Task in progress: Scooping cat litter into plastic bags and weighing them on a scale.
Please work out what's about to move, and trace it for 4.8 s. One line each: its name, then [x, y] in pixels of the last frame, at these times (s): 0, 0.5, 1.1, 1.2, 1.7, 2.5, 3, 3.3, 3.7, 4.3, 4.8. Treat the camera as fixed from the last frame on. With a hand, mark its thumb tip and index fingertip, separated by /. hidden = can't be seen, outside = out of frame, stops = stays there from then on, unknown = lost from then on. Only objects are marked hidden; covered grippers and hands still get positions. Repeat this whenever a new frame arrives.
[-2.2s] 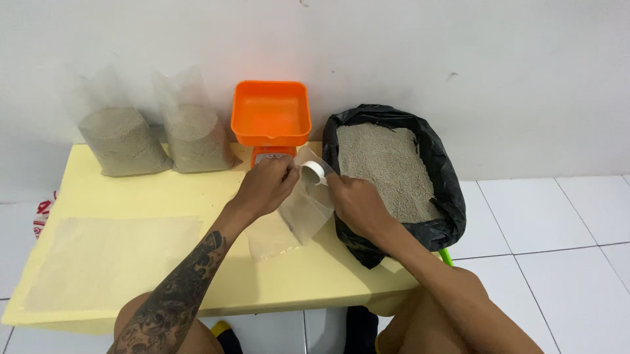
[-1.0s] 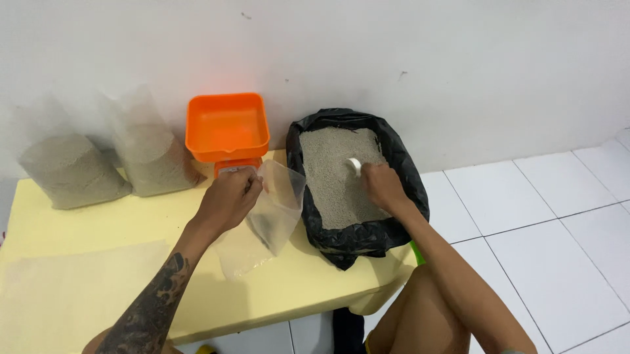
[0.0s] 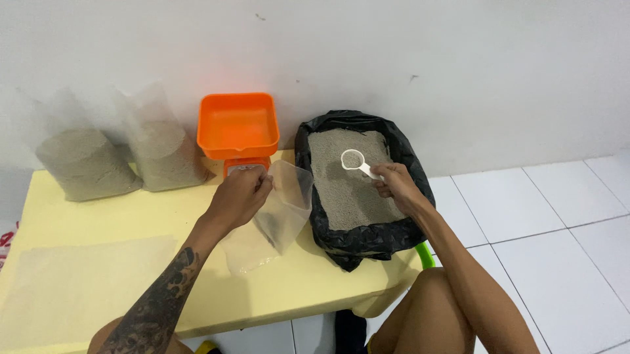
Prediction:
white measuring scoop: [358, 163] [296, 182] [286, 182] [291, 179] [363, 155] [358, 167] [327, 170] [296, 182] [286, 180] [380, 150] [360, 172]
right hand: [372, 168]/[364, 172] [316, 188]/[313, 192] [309, 196]/[303, 188] [315, 190]/[313, 189] [373, 168]/[372, 165] [370, 170]/[369, 175] [346, 173]/[336, 175] [316, 187]/[313, 191] [309, 194]/[304, 188] [388, 164]/[387, 159] [368, 177]/[367, 176]

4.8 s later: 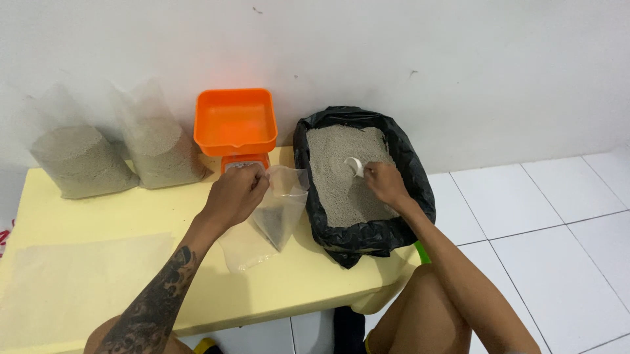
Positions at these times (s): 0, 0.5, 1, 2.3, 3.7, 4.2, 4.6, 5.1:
white measuring scoop: [357, 168] [352, 164] [287, 180] [355, 182] [308, 218] stops
clear plastic bag with a little litter: [279, 207] [280, 208] [279, 210] [280, 208] [244, 216] [238, 200] stops
left hand: [264, 180]/[261, 190] [265, 178]/[261, 190] [267, 176]/[261, 189] [267, 178]/[262, 188] [232, 155]/[211, 155] [191, 147]/[181, 162] [163, 171]/[169, 162] [234, 177]/[206, 168]
right hand: [366, 174]/[365, 173] [366, 167]/[365, 171] [312, 180]/[307, 183] [369, 179]/[366, 176] [265, 194]/[269, 203] [280, 165]/[274, 169] [281, 171]/[278, 171] [265, 180]/[265, 177]

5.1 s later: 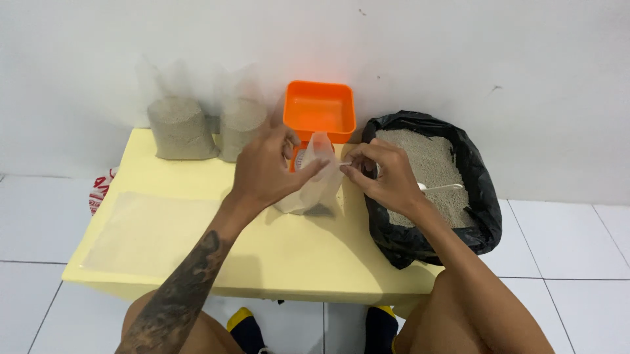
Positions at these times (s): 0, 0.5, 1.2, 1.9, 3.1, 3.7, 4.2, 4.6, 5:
clear plastic bag with a little litter: [313, 181] [310, 178] [320, 169] [326, 160] [321, 166] [323, 154] [321, 117] [314, 117] [333, 104]
left hand: [320, 159]/[296, 146] [275, 140]/[277, 144] [255, 148]/[250, 155] [278, 138]/[276, 107] [266, 116]/[263, 125] [284, 152]/[291, 147] [295, 82]/[301, 100] [272, 92]/[279, 97] [288, 145]/[296, 146]
right hand: [344, 167]/[345, 164] [341, 170]/[343, 166] [347, 143]/[347, 148] [349, 138]/[351, 145] [359, 142]/[353, 142] [358, 132]/[355, 133] [329, 176]/[326, 159] [332, 161]/[323, 160] [367, 146]/[356, 145]

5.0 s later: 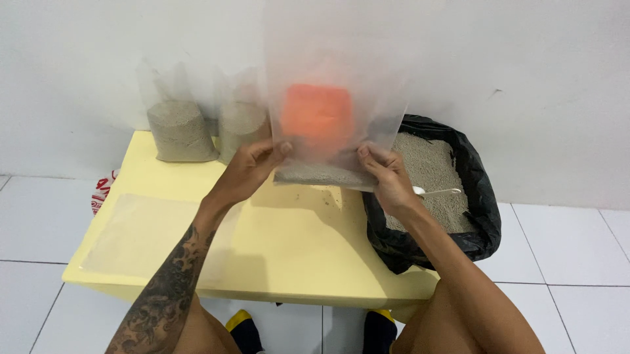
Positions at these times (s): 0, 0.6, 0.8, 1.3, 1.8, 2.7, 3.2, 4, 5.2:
clear plastic bag with a little litter: [330, 108] [343, 106] [336, 99] [314, 94] [329, 115] [305, 179] [304, 181] [305, 194] [295, 199]
left hand: [284, 149]/[293, 150] [290, 131]/[293, 151] [283, 146]/[296, 150] [316, 194]/[318, 164] [296, 152]/[298, 159] [284, 161]/[285, 148] [295, 167]/[284, 170] [308, 184]/[302, 179] [273, 146]/[261, 160]
right hand: [364, 150]/[354, 148] [354, 156]/[341, 162] [364, 144]/[362, 173] [370, 119]/[373, 155] [367, 145]/[360, 159] [339, 160]/[336, 148] [343, 142]/[355, 147] [354, 152]/[358, 147] [336, 167]/[336, 169]

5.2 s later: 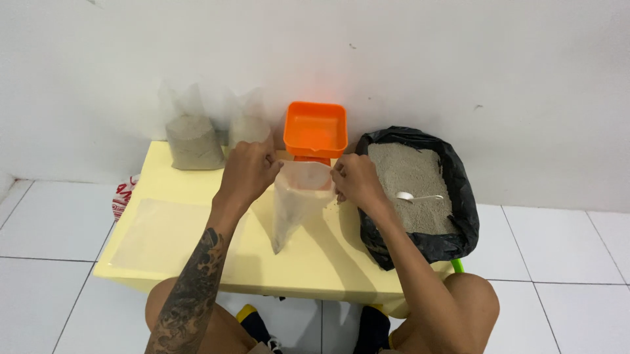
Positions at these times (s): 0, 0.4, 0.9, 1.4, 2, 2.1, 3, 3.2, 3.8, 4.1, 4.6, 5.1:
white measuring scoop: [413, 198] [413, 198] [413, 198] [412, 194] [424, 160] [407, 164] [411, 186] [416, 182] [404, 169] [374, 166] [327, 165] [337, 164]
clear plastic bag with a little litter: [297, 202] [305, 197] [310, 199] [307, 203] [307, 203] [307, 203] [307, 203] [307, 203] [307, 203] [315, 200] [309, 202] [310, 201]
left hand: [278, 157]/[269, 170] [284, 155]/[279, 164] [302, 159]/[296, 145] [401, 211]/[403, 203] [369, 180]/[365, 163] [370, 180]/[365, 164] [369, 183]/[364, 163] [370, 180]/[366, 163] [317, 178]/[321, 182] [312, 193]/[319, 170] [313, 200]/[319, 159] [314, 198]/[317, 165]
right hand: [334, 174]/[333, 176] [341, 173]/[341, 168] [335, 169]/[347, 165] [411, 204]/[416, 191] [429, 180]/[423, 172] [417, 181]/[410, 174] [420, 194]/[413, 193] [425, 194]/[418, 192] [415, 183]/[407, 177] [391, 180]/[379, 171] [344, 189]/[336, 178] [362, 185]/[351, 178]

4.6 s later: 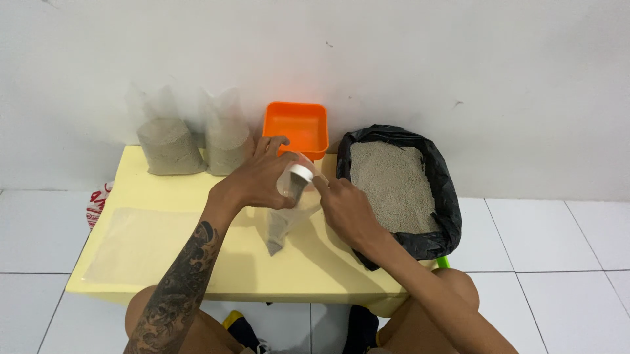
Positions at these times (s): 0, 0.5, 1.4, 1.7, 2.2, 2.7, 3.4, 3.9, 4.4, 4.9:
white measuring scoop: [304, 173] [313, 172] [413, 183] [389, 196] [397, 186] [387, 173] [372, 173] [330, 181] [301, 179] [293, 176]
left hand: [293, 208]/[299, 164] [294, 206]/[296, 171] [365, 185]/[368, 186] [364, 191]/[367, 187] [364, 190]/[366, 186] [381, 196]/[387, 186] [310, 188]/[298, 196] [308, 212]/[309, 169] [296, 211]/[296, 166] [289, 205]/[284, 168]
right hand: [326, 194]/[317, 183] [342, 191]/[331, 183] [417, 202]/[416, 195] [401, 200]/[399, 196] [408, 198]/[406, 196] [401, 187]/[396, 184] [387, 186]/[378, 180] [350, 190]/[338, 186] [320, 197]/[313, 185] [317, 200]/[311, 190]

